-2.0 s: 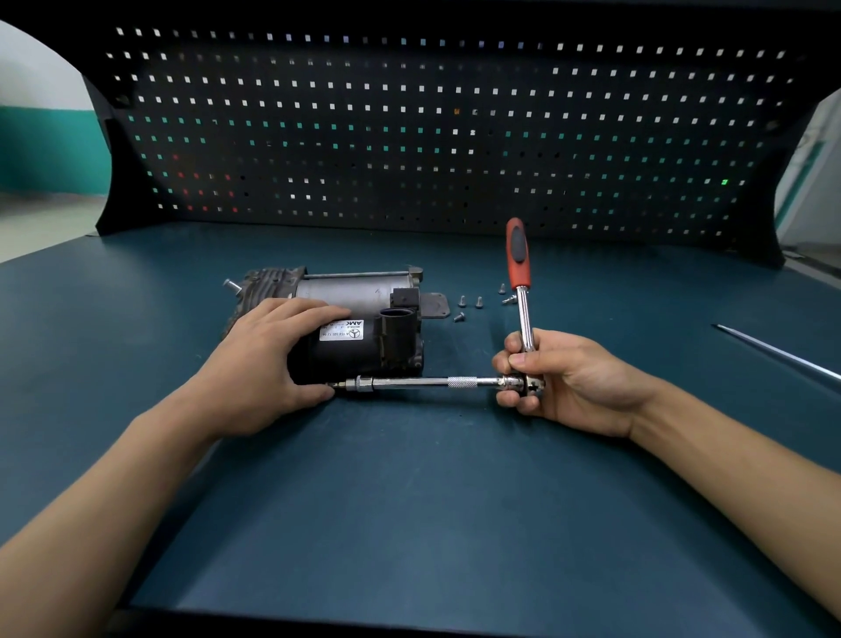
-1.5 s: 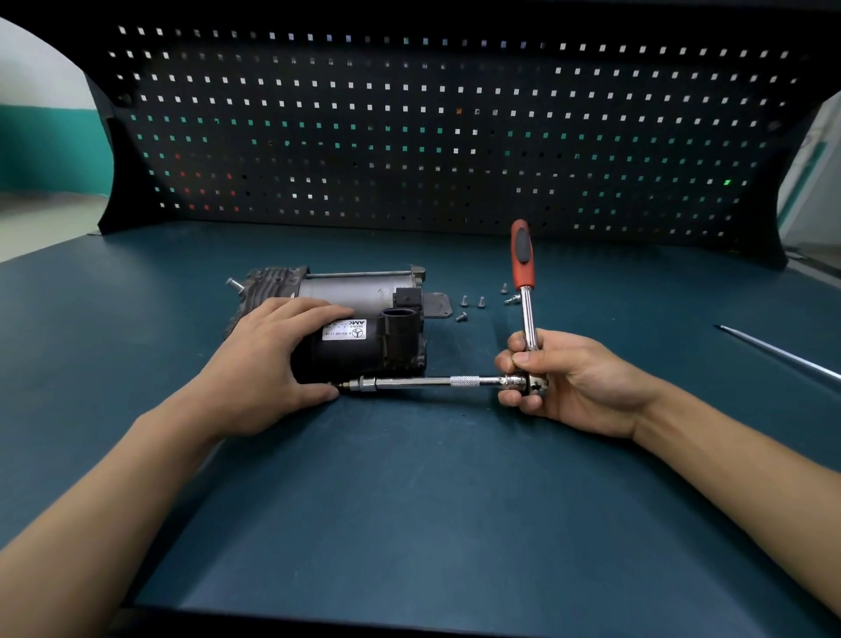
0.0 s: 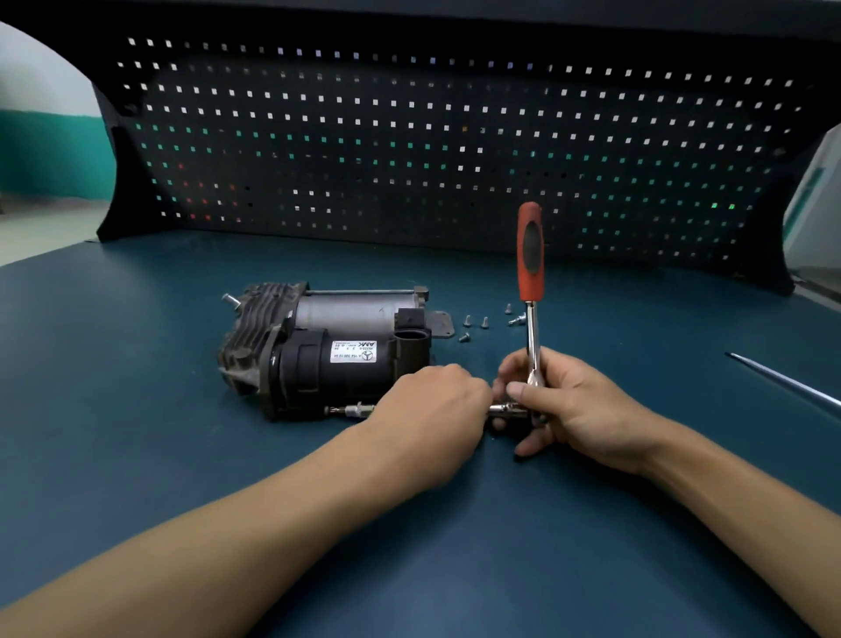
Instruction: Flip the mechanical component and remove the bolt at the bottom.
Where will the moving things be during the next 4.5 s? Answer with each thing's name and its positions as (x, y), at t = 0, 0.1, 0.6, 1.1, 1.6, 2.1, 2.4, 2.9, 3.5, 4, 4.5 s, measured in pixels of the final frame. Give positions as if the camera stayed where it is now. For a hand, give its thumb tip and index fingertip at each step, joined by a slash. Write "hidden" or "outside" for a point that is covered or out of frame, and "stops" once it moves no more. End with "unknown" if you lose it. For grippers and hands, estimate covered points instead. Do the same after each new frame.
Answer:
red-handled ratchet wrench with extension bar: (532, 334) (527, 335) (523, 341) (518, 356) (529, 334) (543, 370) (542, 363) (516, 344) (517, 331) (547, 356) (546, 358)
left hand: (474, 404)/(472, 402) (478, 400)/(480, 398) (474, 402)/(471, 399) (456, 406)/(464, 393) (481, 411)/(469, 402) (471, 399)/(458, 400) (473, 396)/(457, 399) (476, 396)/(459, 393) stops
right hand: (502, 387)/(499, 375) (500, 377)/(494, 374) (505, 377)/(500, 383) (509, 390)/(504, 402) (518, 410)/(498, 369) (512, 419)/(499, 391) (511, 414)/(500, 385) (513, 372)/(507, 390) (517, 398)/(503, 383) (525, 423)/(503, 391) (522, 418)/(501, 394)

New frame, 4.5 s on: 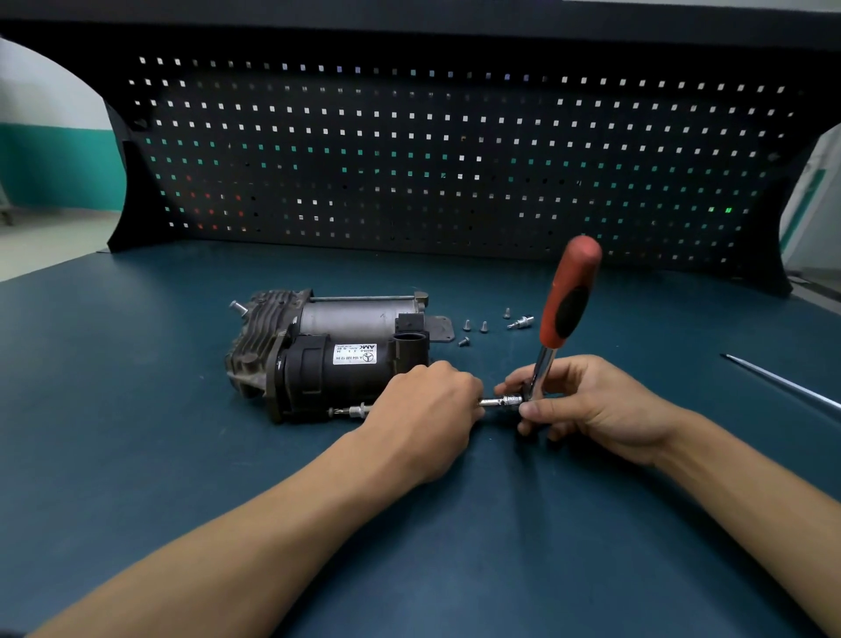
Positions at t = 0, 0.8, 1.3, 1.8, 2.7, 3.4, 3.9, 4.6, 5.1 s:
red-handled ratchet wrench with extension bar: (545, 359) (515, 354) (514, 349) (544, 365) (516, 343) (517, 344) (540, 346) (550, 363) (518, 348)
right hand: (522, 417)/(503, 395) (509, 369)/(514, 401) (509, 393)/(511, 409) (516, 412)/(506, 387) (512, 357)/(508, 389) (513, 383)/(505, 399) (524, 410)/(508, 384) (521, 410)/(501, 389) (516, 371)/(511, 400)

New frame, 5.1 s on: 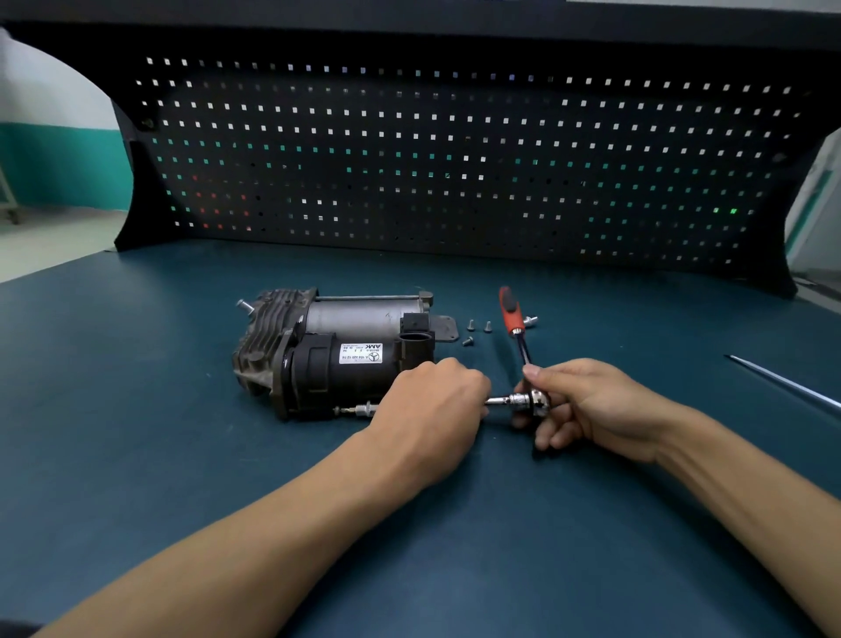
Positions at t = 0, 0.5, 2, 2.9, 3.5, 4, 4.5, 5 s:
red-handled ratchet wrench with extension bar: (523, 347) (528, 336) (536, 338) (531, 342) (556, 396) (559, 445) (550, 399) (530, 335)
left hand: (485, 396)/(473, 391) (485, 407)/(472, 397) (498, 409)/(478, 399) (495, 419)/(481, 403) (496, 412)/(482, 402) (488, 398)/(471, 395) (489, 404)/(470, 403) (493, 404)/(476, 406)
right hand: (521, 370)/(516, 399) (526, 402)/(508, 389) (519, 372)/(504, 393) (525, 404)/(510, 400) (518, 430)/(515, 419) (519, 440)/(507, 414) (514, 423)/(501, 400) (515, 362)/(511, 401)

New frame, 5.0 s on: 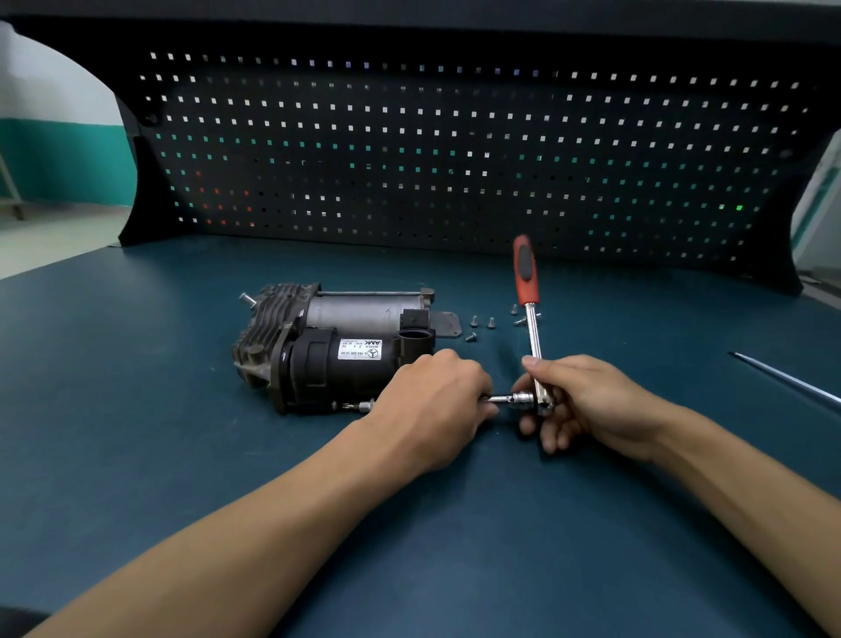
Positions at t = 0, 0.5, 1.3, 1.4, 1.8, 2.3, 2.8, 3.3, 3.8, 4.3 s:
red-handled ratchet wrench with extension bar: (534, 332) (534, 332) (531, 336) (532, 336) (532, 338) (533, 337) (528, 346) (527, 339) (550, 372) (533, 334)
right hand: (518, 358)/(514, 397) (522, 394)/(510, 388) (520, 385)/(511, 391) (520, 384)/(512, 392) (521, 383)/(513, 392) (521, 379)/(513, 392) (524, 371)/(513, 397) (519, 395)/(513, 400) (525, 419)/(508, 397) (519, 375)/(512, 389)

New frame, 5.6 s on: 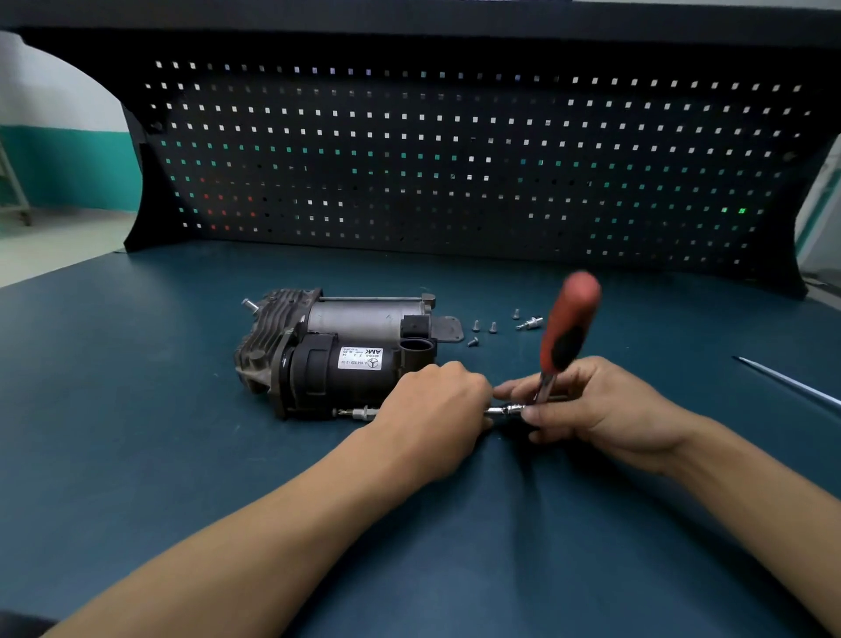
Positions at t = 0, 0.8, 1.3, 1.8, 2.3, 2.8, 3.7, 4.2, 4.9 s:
red-handled ratchet wrench with extension bar: (548, 380) (521, 355) (550, 376) (551, 401) (549, 369) (528, 340) (535, 339) (551, 394) (522, 353)
right hand: (523, 422)/(508, 405) (511, 380)/(508, 395) (525, 422)/(506, 399) (526, 436)/(531, 423) (521, 414)/(505, 399) (523, 374)/(504, 385) (526, 406)/(508, 381) (526, 428)/(515, 413) (519, 373)/(503, 395)

